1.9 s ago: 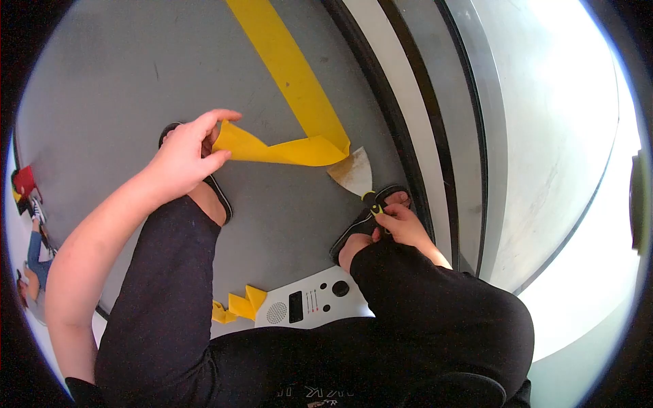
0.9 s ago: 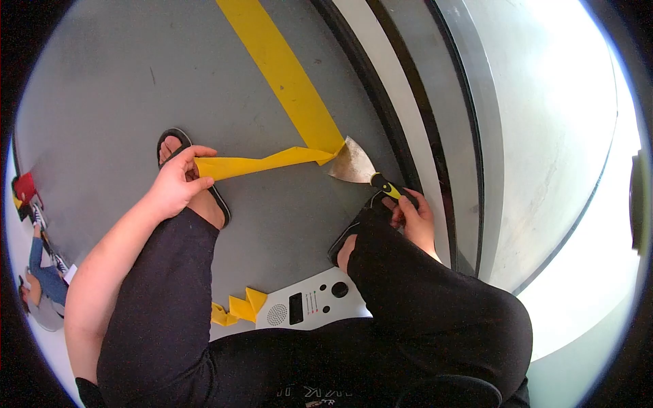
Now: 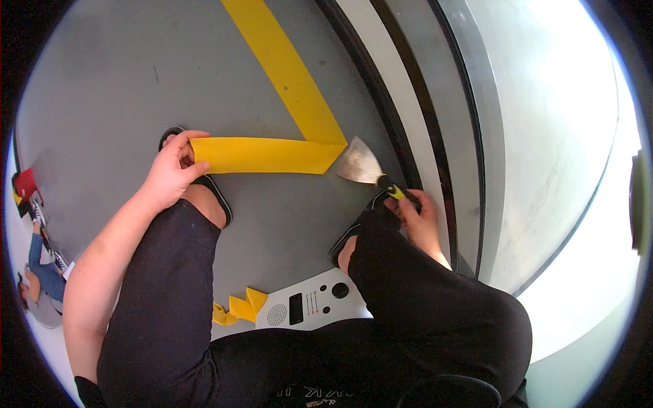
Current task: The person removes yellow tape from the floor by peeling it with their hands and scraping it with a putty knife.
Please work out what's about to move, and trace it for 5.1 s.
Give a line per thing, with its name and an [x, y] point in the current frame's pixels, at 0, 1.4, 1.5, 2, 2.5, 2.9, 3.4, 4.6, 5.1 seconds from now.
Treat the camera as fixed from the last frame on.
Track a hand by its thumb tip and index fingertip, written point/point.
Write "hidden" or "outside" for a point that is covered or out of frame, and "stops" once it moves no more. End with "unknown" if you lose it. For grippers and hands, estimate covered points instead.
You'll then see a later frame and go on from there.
putty knife with black and yellow handle: [382, 181] [367, 165] [366, 164] [370, 153] [363, 155] [367, 156] [366, 155] [349, 164] [347, 163]
left hand: [205, 165]/[206, 137] [201, 171]/[201, 145] [201, 170]/[202, 145] [199, 170]/[199, 145] [198, 173]/[198, 148] [200, 168]/[199, 145] stops
right hand: [399, 200]/[402, 194] [380, 185]/[389, 164] [378, 183]/[387, 162] [381, 171]/[392, 153] [376, 172]/[386, 152] [383, 174]/[390, 154] [379, 172]/[387, 153] [359, 187]/[365, 167] [360, 183]/[365, 163]

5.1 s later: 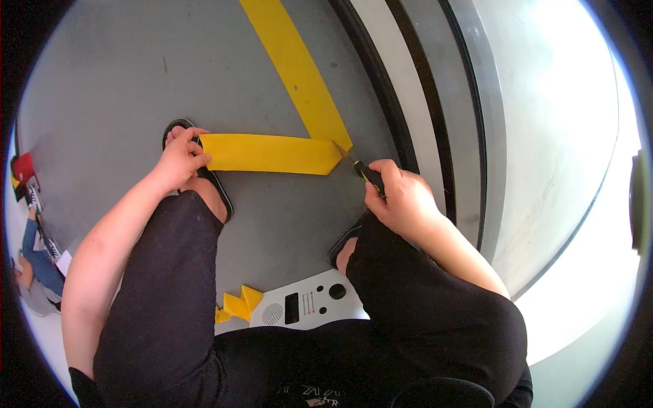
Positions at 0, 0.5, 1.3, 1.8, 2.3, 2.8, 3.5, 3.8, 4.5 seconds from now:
yellow tape strip: [273, 153] [273, 152] [272, 152] [274, 150] [272, 150] [272, 149] [279, 148] [286, 155] [284, 64]
putty knife with black and yellow handle: [359, 166] [357, 163] [363, 151] [372, 146] [361, 153] [356, 153] [365, 151] [383, 177] [379, 189]
left hand: [207, 157]/[208, 135] [207, 160]/[207, 137] [206, 161]/[206, 137] [204, 160]/[205, 137] [206, 160]/[205, 136] [207, 161]/[207, 136] [216, 153]/[212, 154] [240, 157]/[234, 158] [388, 133]/[391, 122]
right hand: [371, 187]/[377, 167] [364, 185]/[368, 162] [372, 165]/[380, 148] [380, 160]/[389, 146] [370, 167]/[379, 150] [367, 168]/[375, 150] [375, 167]/[386, 148] [401, 201]/[406, 180] [365, 182]/[377, 170]

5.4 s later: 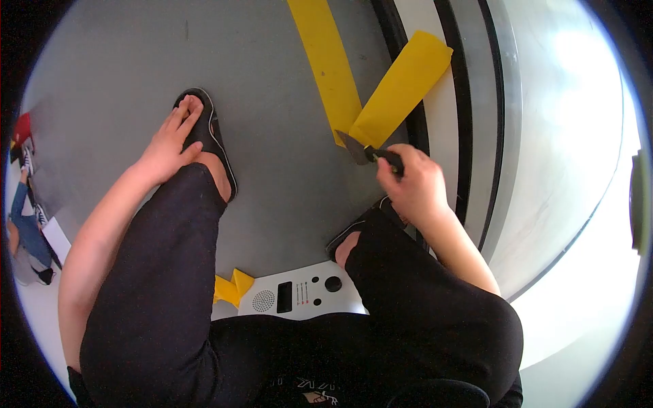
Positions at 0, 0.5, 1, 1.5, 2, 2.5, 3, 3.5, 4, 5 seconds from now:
putty knife with black and yellow handle: [370, 154] [362, 152] [375, 149] [380, 156] [365, 159] [371, 157] [374, 174] [402, 190] [407, 188] [399, 193]
left hand: [195, 145]/[199, 104] [199, 156]/[198, 107] [203, 158]/[196, 103] [203, 161]/[195, 103] [197, 152]/[195, 103] [198, 154]/[195, 105] [198, 153]/[194, 105] [309, 71]/[313, 56] [386, 66]/[407, 68] [386, 55]/[407, 46]
right hand: [379, 166]/[390, 152] [372, 165]/[385, 152] [386, 162]/[397, 148] [390, 172]/[402, 158] [374, 181]/[380, 162] [382, 178]/[390, 160] [386, 206]/[387, 187] [406, 222]/[413, 198] [413, 219]/[418, 196] [409, 215]/[409, 203]

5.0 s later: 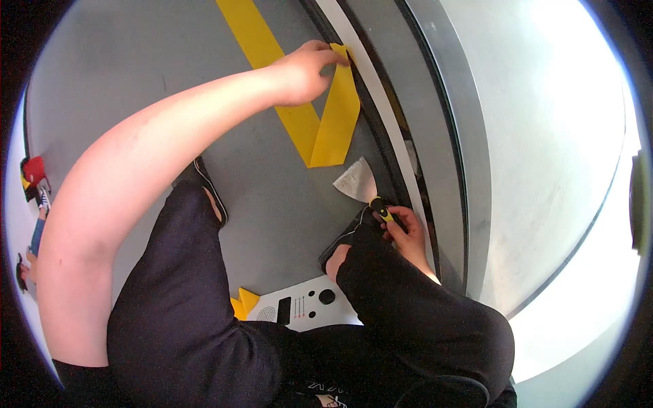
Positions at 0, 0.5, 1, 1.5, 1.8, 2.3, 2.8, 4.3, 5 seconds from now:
yellow tape strip: [341, 112] [342, 117] [286, 158] [263, 181] [262, 198] [259, 163] [267, 162] [316, 214] [318, 213]
putty knife with black and yellow handle: [375, 203] [376, 207] [373, 205] [361, 206] [361, 201] [358, 210] [359, 212] [351, 209] [355, 208]
left hand: [323, 72]/[344, 57] [330, 69]/[329, 54] [246, 169]/[256, 145] [214, 205]/[211, 193] [217, 231]/[211, 219] [200, 167]/[200, 149] [214, 191]/[211, 186] [289, 267]/[301, 264] [291, 276]/[308, 271]
right hand: [389, 224]/[387, 212] [389, 228]/[390, 216] [384, 226]/[388, 211] [361, 224]/[375, 219] [361, 218]/[375, 208] [363, 226]/[375, 213] [367, 226]/[374, 217] [342, 229]/[358, 221] [351, 222]/[365, 217]

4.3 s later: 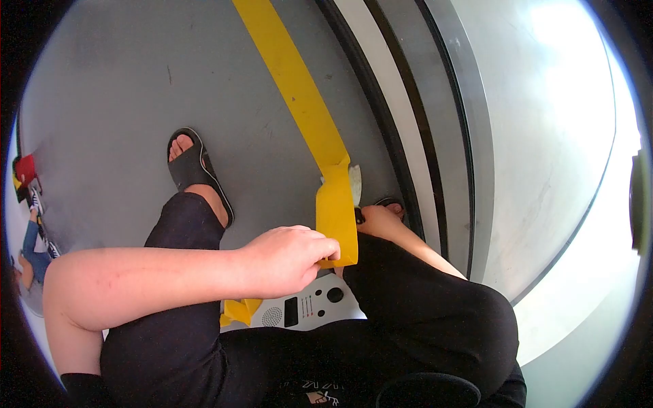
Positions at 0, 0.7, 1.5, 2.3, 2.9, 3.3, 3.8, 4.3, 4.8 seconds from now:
yellow tape strip: [336, 211] [337, 210] [315, 188] [277, 150] [277, 149] [276, 155] [274, 158] stops
putty knife with black and yellow handle: [358, 208] [362, 206] [365, 211] [373, 205] [377, 205] [373, 191] [373, 191] [369, 190] [365, 195]
left hand: [316, 263]/[326, 259] [318, 271]/[334, 266] [295, 240]/[324, 222] [213, 152]/[216, 129] [220, 145]/[219, 141] [215, 149]/[211, 149] [209, 157]/[203, 157] stops
right hand: [351, 228]/[364, 220] [360, 220]/[372, 215] [366, 226]/[378, 218] [379, 219]/[389, 209] [383, 218]/[391, 209] [380, 204]/[388, 195] [382, 205]/[392, 196] [375, 205]/[385, 197] [368, 206]/[380, 202]

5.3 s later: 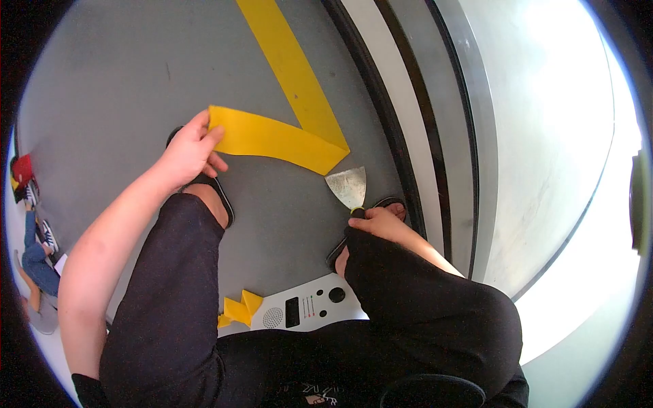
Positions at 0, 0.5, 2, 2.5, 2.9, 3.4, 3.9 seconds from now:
yellow tape strip: [276, 140] [349, 202] [345, 213] [346, 214] [346, 210] [346, 213] [314, 138]
putty knife with black and yellow handle: [356, 209] [324, 186] [362, 188] [360, 182] [319, 200] [321, 195] [368, 206]
left hand: [223, 131]/[227, 125] [330, 244]/[334, 237] [322, 273]/[325, 270] [322, 271]/[326, 269] [323, 267]/[326, 265] [324, 270]/[328, 268] [276, 126]/[275, 123]
right hand: [350, 223]/[363, 228] [341, 238]/[337, 233] [334, 242]/[326, 231] [335, 235]/[327, 224] [332, 235]/[326, 223] [334, 231]/[327, 222] [368, 228]/[371, 221]

